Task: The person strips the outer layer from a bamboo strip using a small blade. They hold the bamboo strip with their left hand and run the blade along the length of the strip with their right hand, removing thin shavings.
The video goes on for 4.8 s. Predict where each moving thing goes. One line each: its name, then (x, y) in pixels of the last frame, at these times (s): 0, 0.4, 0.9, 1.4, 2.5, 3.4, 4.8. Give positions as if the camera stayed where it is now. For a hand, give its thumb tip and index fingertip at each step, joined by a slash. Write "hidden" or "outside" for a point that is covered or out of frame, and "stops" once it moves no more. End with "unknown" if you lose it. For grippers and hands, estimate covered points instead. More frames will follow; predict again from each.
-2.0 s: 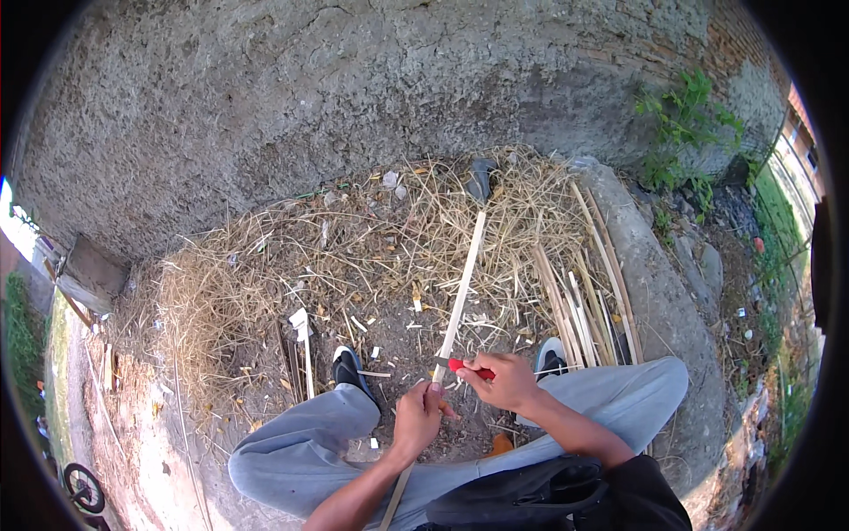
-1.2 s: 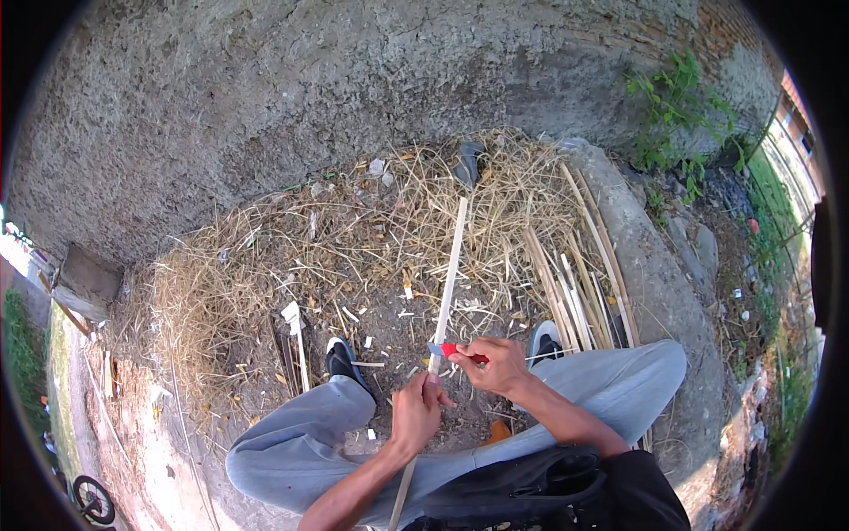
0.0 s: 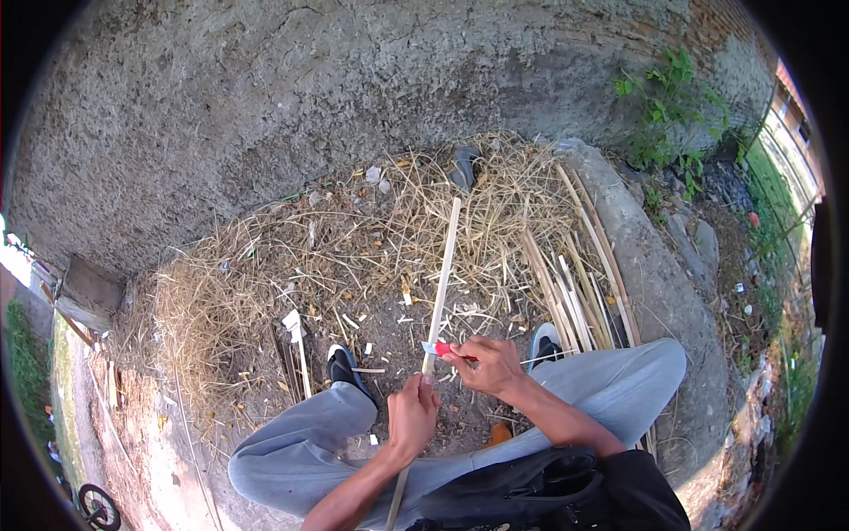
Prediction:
long pale bamboo strip: (428, 362) (429, 361) (433, 368) (456, 387) (427, 368) (432, 370) (439, 382)
red utility knife: (454, 352) (453, 348) (463, 341) (522, 285) (457, 361) (458, 359) (481, 315)
left hand: (426, 380)/(431, 390) (425, 383)/(431, 388) (431, 392)/(436, 399) (446, 422)/(449, 429) (425, 380)/(437, 389) (430, 385)/(442, 397) (435, 408)/(439, 417)
right hand: (447, 357)/(458, 354) (448, 354)/(460, 353) (454, 343)/(467, 342) (512, 284)/(522, 291) (447, 369)/(464, 363) (449, 363)/(462, 361) (471, 318)/(481, 317)

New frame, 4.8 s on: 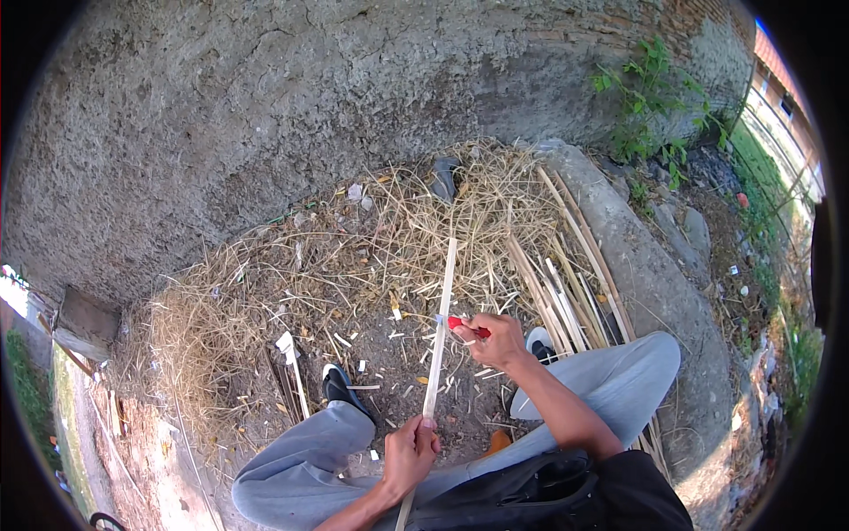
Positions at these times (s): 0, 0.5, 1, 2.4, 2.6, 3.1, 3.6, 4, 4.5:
long pale bamboo strip: (431, 396) (420, 399) (426, 389) (452, 385) stops
red utility knife: (468, 327) (561, 265) (510, 300) (506, 303) (505, 304) (507, 298) (501, 301) (503, 301) (531, 285)
left hand: (428, 421)/(434, 430) (414, 426)/(422, 437) (407, 413)/(421, 426) (427, 421)/(437, 433) (432, 419)/(444, 432) (438, 420)/(449, 417) (441, 427)/(441, 415) (440, 427)/(439, 412) (411, 463)/(412, 465)
right hand: (458, 330)/(469, 328) (555, 261)/(558, 275) (498, 283)/(496, 293) (499, 285)/(483, 294) (494, 288)/(480, 291) (482, 301)/(479, 294) (479, 303)/(476, 291) (482, 302)/(479, 292) (521, 275)/(512, 262)

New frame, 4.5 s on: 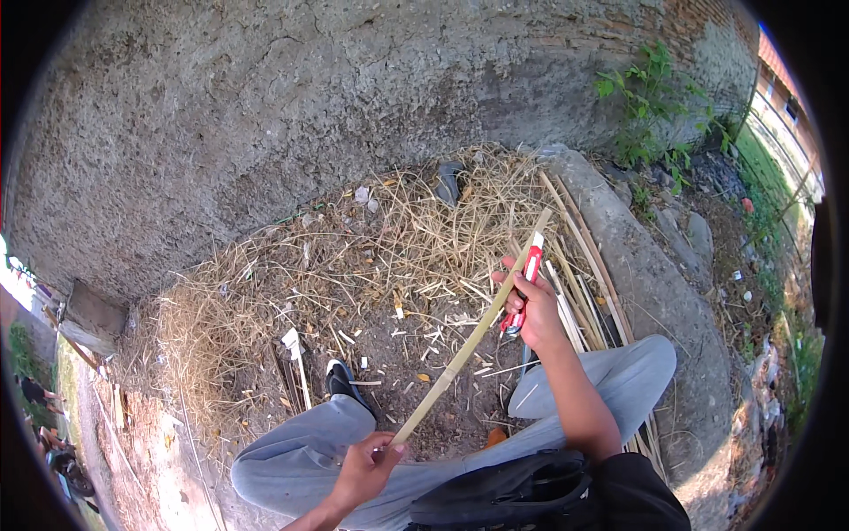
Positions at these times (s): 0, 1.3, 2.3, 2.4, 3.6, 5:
long pale bamboo strip: (444, 380) (411, 344) (412, 345) (413, 344) (414, 339) (430, 387)
red utility knife: (525, 284) (549, 296) (541, 300) (542, 300) (530, 301) (493, 327)
left hand: (406, 452)/(407, 455) (390, 366)/(375, 359) (372, 361)/(365, 362) (372, 361)/(366, 362) (375, 365)/(365, 345) (409, 404)/(408, 392)
right hand: (515, 274)/(507, 262) (552, 270)/(537, 282) (521, 287)/(515, 282) (519, 288)/(513, 283) (510, 293)/(504, 288) (468, 325)/(463, 329)

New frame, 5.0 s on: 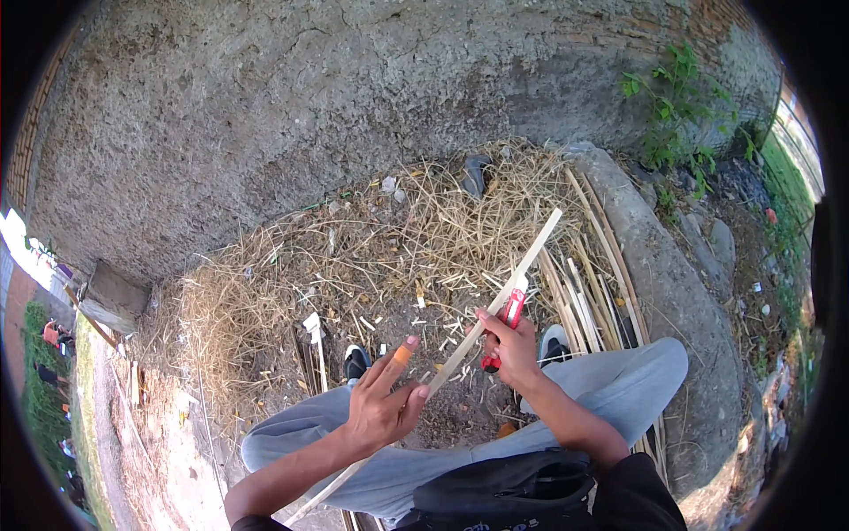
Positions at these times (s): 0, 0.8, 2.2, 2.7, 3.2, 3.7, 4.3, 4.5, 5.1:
long pale bamboo strip: (443, 374) (442, 379) (444, 382) (444, 381) (444, 380) (446, 379) (446, 379) (447, 378) (422, 343)
left hand: (421, 389)/(420, 377) (412, 378)/(387, 343) (406, 378)/(392, 356) (406, 377)/(384, 345) (392, 361)/(403, 345) (394, 360)/(410, 344) (392, 362)/(402, 338) (404, 357)/(411, 340) (416, 367)/(431, 373)

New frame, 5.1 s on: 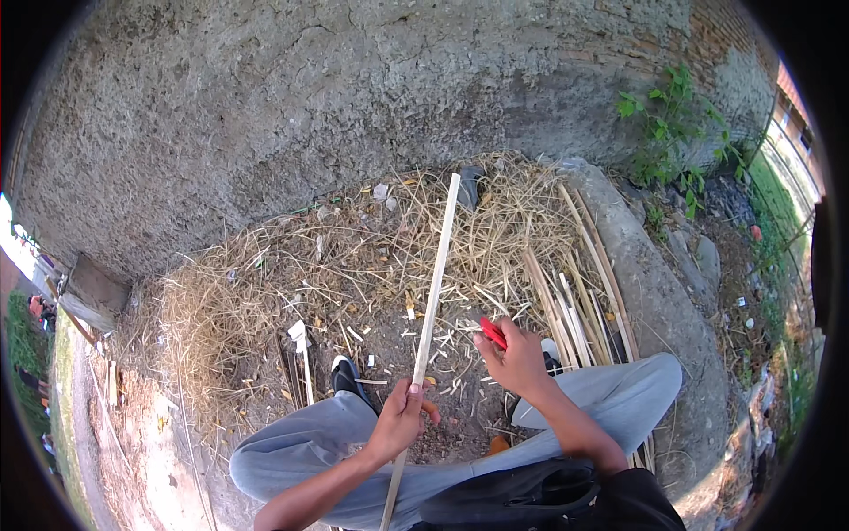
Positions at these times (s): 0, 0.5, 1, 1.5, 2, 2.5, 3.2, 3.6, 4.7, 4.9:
long pale bamboo strip: (422, 358) (447, 364) (438, 372) (441, 373) (443, 381) (452, 391) (449, 408) (437, 423) (423, 375) (425, 373)
red utility knife: (497, 337) (478, 353) (469, 354) (468, 357) (471, 359) (486, 344) (497, 334) (496, 335) (467, 356) (467, 359)
left hand: (416, 383)/(430, 389) (442, 383)/(449, 394) (437, 396)/(431, 392) (439, 392)/(439, 395) (442, 401)/(442, 407) (447, 413)/(449, 419) (440, 435)/(442, 439) (425, 453)/(427, 456) (413, 393)/(422, 410) (417, 387)/(421, 406)
right hand: (480, 339)/(495, 335) (482, 351)/(483, 347) (478, 355)/(479, 353) (477, 357)/(474, 352) (478, 358)/(478, 351) (492, 344)/(492, 349) (503, 337)/(503, 337) (500, 336)/(500, 340) (472, 361)/(471, 357) (473, 364)/(473, 359)

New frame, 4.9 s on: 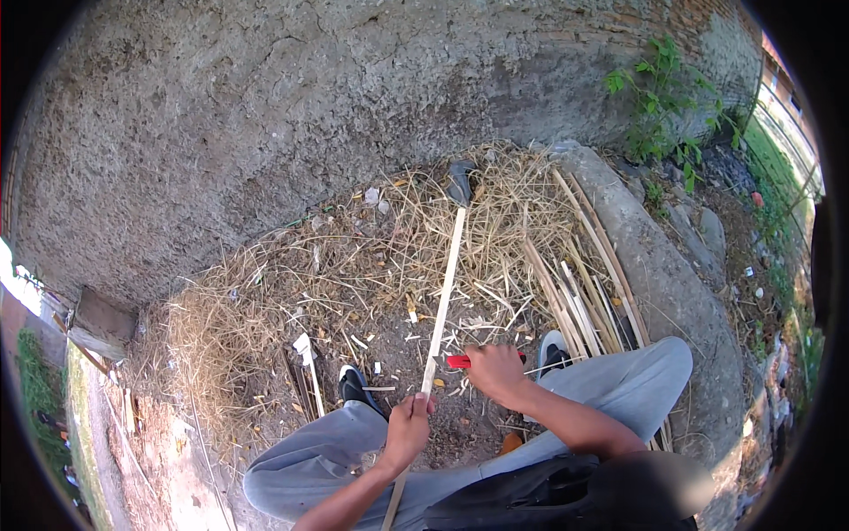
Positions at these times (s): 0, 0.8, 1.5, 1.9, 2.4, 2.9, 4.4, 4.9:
long pale bamboo strip: (427, 380) (441, 391) (444, 404) (440, 424) (436, 431) (439, 446) (448, 391) (450, 391)
red utility knife: (470, 361) (473, 356) (483, 342) (489, 338) (484, 344) (500, 332) (520, 305) (517, 307)
left hand: (421, 394)/(426, 412) (440, 410)/(440, 414) (441, 422)/(441, 431) (435, 444)/(435, 451) (425, 460)/(429, 456) (422, 482)/(430, 482) (430, 402)/(447, 421) (441, 387)/(457, 402)
right hand: (476, 366)/(475, 361) (481, 358)/(480, 345) (489, 344)/(489, 344) (494, 339)/(495, 343) (490, 345)/(491, 347) (507, 334)/(508, 337) (491, 299)/(490, 306) (490, 301)/(489, 307)

